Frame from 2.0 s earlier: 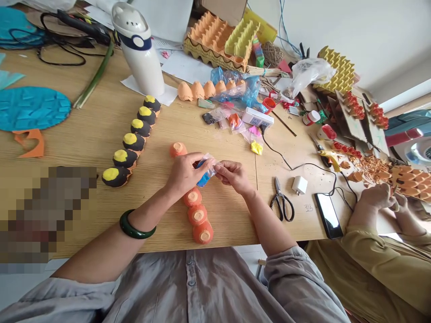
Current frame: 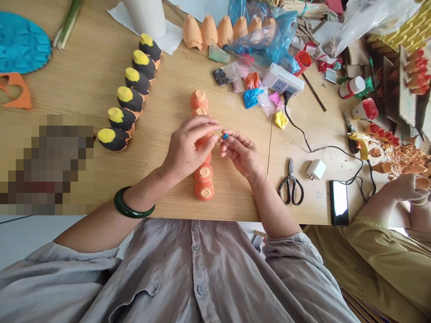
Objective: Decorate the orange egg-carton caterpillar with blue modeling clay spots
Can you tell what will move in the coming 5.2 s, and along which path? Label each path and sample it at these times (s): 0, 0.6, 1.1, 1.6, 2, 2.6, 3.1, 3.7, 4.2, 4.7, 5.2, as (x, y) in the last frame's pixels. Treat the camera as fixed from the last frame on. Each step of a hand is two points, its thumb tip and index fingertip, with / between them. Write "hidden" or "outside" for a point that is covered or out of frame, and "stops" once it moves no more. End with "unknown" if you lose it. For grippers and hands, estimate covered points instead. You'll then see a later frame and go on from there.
orange egg-carton caterpillar strip: (202, 147) (202, 147) (202, 147) (202, 147) (202, 147) (202, 147) (202, 147) (202, 147) (203, 146) (203, 151) (205, 159)
left hand: (215, 134)/(221, 125) (222, 143)/(229, 139) (218, 136)/(224, 140) (218, 138)/(226, 133) (221, 144)/(232, 128) (223, 144)/(227, 133) (219, 142)/(227, 132) (220, 142)/(226, 140) (204, 128)/(201, 104) (211, 139)/(199, 109) (212, 139)/(204, 115)
right hand: (222, 134)/(223, 132) (225, 138)/(224, 134) (222, 141)/(224, 139) (228, 138)/(226, 139) (223, 137)/(222, 143) (223, 137)/(220, 151) (222, 136)/(220, 148) (223, 136)/(222, 150) (220, 138)/(220, 144) (220, 137)/(219, 144) (226, 134)/(226, 138)

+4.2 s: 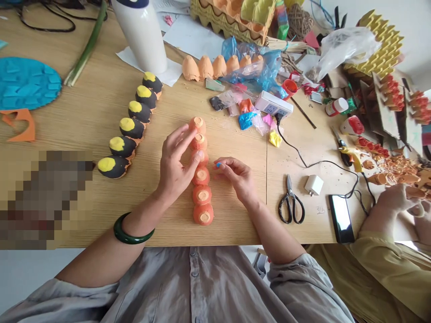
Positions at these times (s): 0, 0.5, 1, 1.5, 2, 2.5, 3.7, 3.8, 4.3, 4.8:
orange egg-carton caterpillar strip: (201, 170) (201, 174) (203, 181) (202, 181) (193, 199) (194, 207) (193, 203) stops
small piece of blue clay: (218, 165) (219, 164) (226, 158) (222, 161) (224, 154) (219, 155) (219, 160) stops
left hand: (202, 152)/(199, 130) (208, 160)/(197, 134) (210, 160)/(202, 138) (211, 139)/(205, 126) (212, 148)/(209, 132) (219, 153)/(219, 145) (227, 161)/(224, 144) (228, 165)/(224, 143) (228, 161)/(224, 147) (227, 161)/(223, 147)
right hand: (218, 162)/(218, 166) (218, 161)/(216, 166) (223, 158)/(223, 159) (220, 161)/(220, 165) (221, 155)/(222, 152) (218, 156)/(215, 154) (223, 157)/(222, 156) stops

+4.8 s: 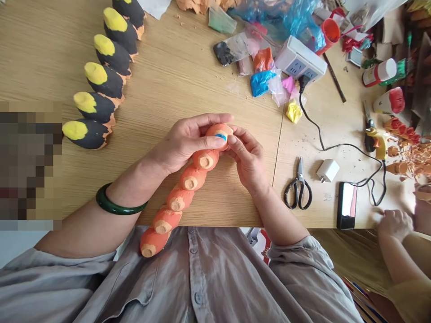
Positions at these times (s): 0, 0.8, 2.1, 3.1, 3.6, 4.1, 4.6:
left hand: (234, 137)/(229, 118) (228, 141)/(236, 114) (225, 140)/(231, 120) (217, 122)/(230, 122) (221, 132)/(230, 121) (222, 136)/(228, 121) (224, 132)/(229, 123)

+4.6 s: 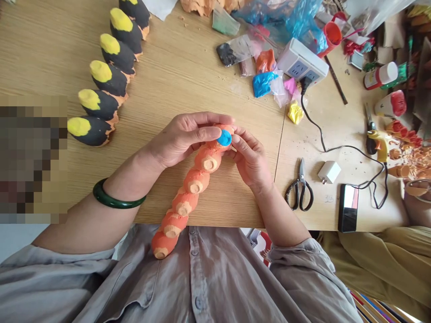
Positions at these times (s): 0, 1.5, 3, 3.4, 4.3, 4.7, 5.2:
orange egg-carton caterpillar strip: (191, 191) (190, 191) (194, 195) (198, 195) (203, 195) stops
left hand: (227, 130)/(231, 122) (232, 144)/(230, 131) (231, 133)/(228, 124) (225, 136)/(226, 125) (228, 134)/(233, 122) (228, 145)/(231, 123) (231, 147)/(233, 122)

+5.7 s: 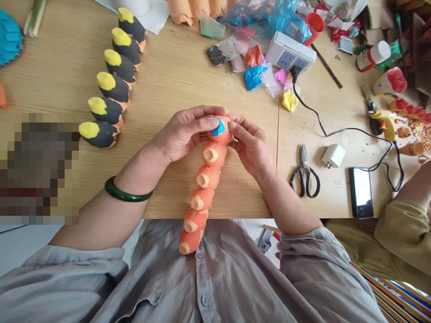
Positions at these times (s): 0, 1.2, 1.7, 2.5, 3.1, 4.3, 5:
small piece of blue clay: (218, 128) (219, 129) (217, 126) (218, 125) (220, 126) (222, 129) (227, 128)
left hand: (222, 121)/(223, 112) (224, 126)/(224, 114) (226, 129)/(226, 116) (228, 137)/(232, 111) (222, 135)/(233, 112) (222, 137)/(232, 123) (224, 143)/(236, 106)

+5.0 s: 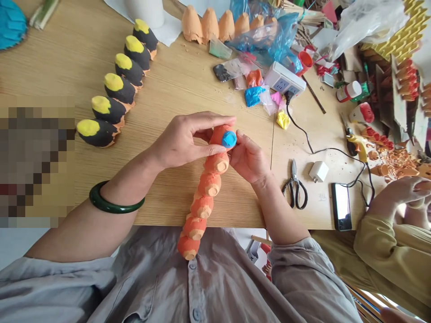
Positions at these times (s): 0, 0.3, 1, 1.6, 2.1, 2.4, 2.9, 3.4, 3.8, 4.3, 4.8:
small piece of blue clay: (229, 139) (237, 139) (235, 148) (233, 150) (229, 155) (224, 157) (226, 149) (230, 142) stops
left hand: (226, 153)/(240, 121) (228, 152)/(231, 125) (235, 152)/(225, 147) (228, 156)/(228, 152) (231, 151)/(226, 153) (230, 154)/(220, 156) (228, 144)/(222, 149) (230, 144)/(228, 142) (233, 143)/(226, 142) (236, 144)/(223, 141) (237, 141)/(226, 142)
right hand: (232, 126)/(225, 137) (241, 124)/(235, 138) (241, 131)/(234, 140) (240, 133)/(236, 147) (236, 138)/(236, 148) (228, 140)/(229, 151) (229, 132)/(230, 146) (236, 126)/(233, 144) (235, 126)/(233, 144) (233, 129)/(234, 146) (234, 126)/(233, 147)

